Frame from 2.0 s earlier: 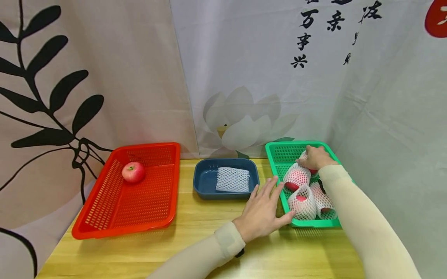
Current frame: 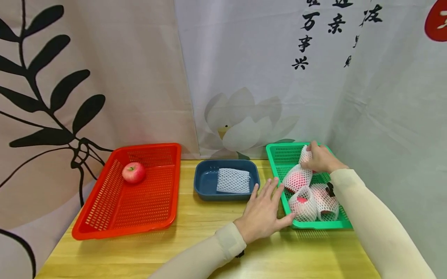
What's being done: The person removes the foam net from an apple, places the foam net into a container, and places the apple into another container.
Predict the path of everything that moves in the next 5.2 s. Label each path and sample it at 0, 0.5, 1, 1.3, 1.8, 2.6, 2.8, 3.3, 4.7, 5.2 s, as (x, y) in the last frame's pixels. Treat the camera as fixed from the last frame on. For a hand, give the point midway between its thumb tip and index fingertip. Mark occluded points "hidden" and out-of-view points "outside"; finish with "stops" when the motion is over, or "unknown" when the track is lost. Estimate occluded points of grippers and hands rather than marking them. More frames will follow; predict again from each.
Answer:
red apple: (309, 159) (306, 154) (305, 148) (302, 148) (296, 148) (286, 157) (284, 158) (276, 162) (256, 187) (248, 200)
white foam net: (307, 157) (304, 153) (303, 147) (300, 146) (294, 147) (284, 156) (282, 158) (274, 161) (254, 187) (246, 199)
right hand: (300, 157) (299, 153) (297, 148) (294, 148) (288, 148) (279, 157) (276, 159) (269, 162) (249, 187) (242, 199)

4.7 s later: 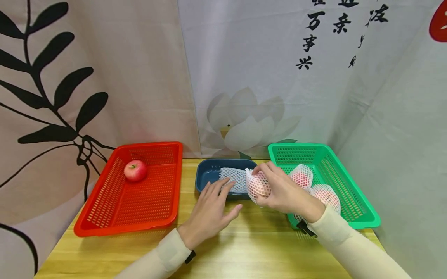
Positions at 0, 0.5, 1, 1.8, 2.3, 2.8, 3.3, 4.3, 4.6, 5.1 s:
red apple: (259, 186) (251, 199) (244, 210) (236, 224) (238, 223) (237, 223) (240, 215) (234, 220) (233, 223) (231, 223)
white foam net: (257, 186) (249, 198) (242, 210) (234, 223) (235, 223) (235, 222) (236, 214) (239, 220) stops
left hand: (234, 193) (227, 196) (220, 201) (217, 210) (217, 210) (217, 209) (214, 209) (231, 220) stops
right hand: (252, 186) (245, 198) (238, 210) (231, 226) (228, 220) (232, 222) (233, 215) (227, 216) stops

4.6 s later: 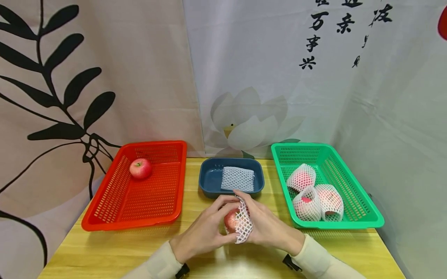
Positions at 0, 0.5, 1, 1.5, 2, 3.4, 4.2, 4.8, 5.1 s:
red apple: (236, 220) (234, 220) (232, 218) (228, 214) (225, 211) (212, 202) stops
white foam net: (244, 221) (242, 219) (240, 218) (237, 215) (236, 212) (248, 195) (244, 169) (239, 174) (235, 176)
left hand: (237, 220) (236, 219) (233, 217) (229, 213) (226, 210) (217, 198) stops
right hand: (227, 213) (230, 212) (233, 209) (233, 209) (235, 204) (246, 183) (243, 161) (240, 163) (234, 175)

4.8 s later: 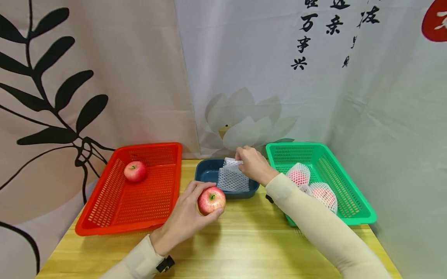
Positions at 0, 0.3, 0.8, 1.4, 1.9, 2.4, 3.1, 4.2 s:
red apple: (212, 201) (210, 201) (208, 199) (198, 191) (188, 181) (176, 171) (166, 161) (161, 165)
left hand: (216, 197) (215, 197) (212, 195) (202, 188) (192, 177) (179, 166) (166, 158) (161, 161)
right hand: (235, 163) (230, 175) (228, 188) (227, 188) (229, 182) (235, 179) (253, 179) (272, 171)

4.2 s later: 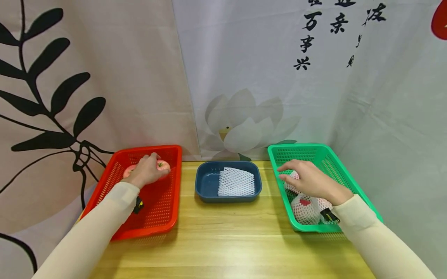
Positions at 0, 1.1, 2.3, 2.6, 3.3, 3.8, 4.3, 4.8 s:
left hand: (160, 164) (158, 163) (202, 171) (217, 181) (257, 197) (283, 202) (286, 199) (286, 198)
right hand: (274, 175) (288, 168) (294, 172) (291, 179) (291, 183) (292, 182) (287, 180) (290, 186)

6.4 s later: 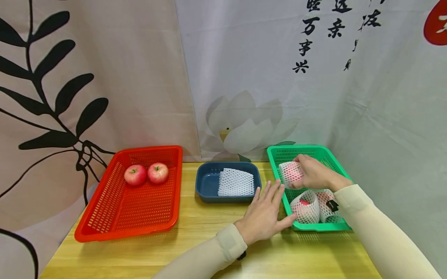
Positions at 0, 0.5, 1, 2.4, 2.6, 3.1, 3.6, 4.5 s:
apple wrapped in white foam net: (291, 174) (294, 169) (289, 170) (254, 200) (249, 206) (236, 214) (235, 219) (236, 219)
left hand: (285, 198) (284, 199) (274, 200) (227, 205) (222, 206) (216, 208) (217, 214) (218, 218)
right hand: (286, 174) (288, 168) (283, 169) (247, 198) (242, 203) (230, 214) (230, 220) (232, 219)

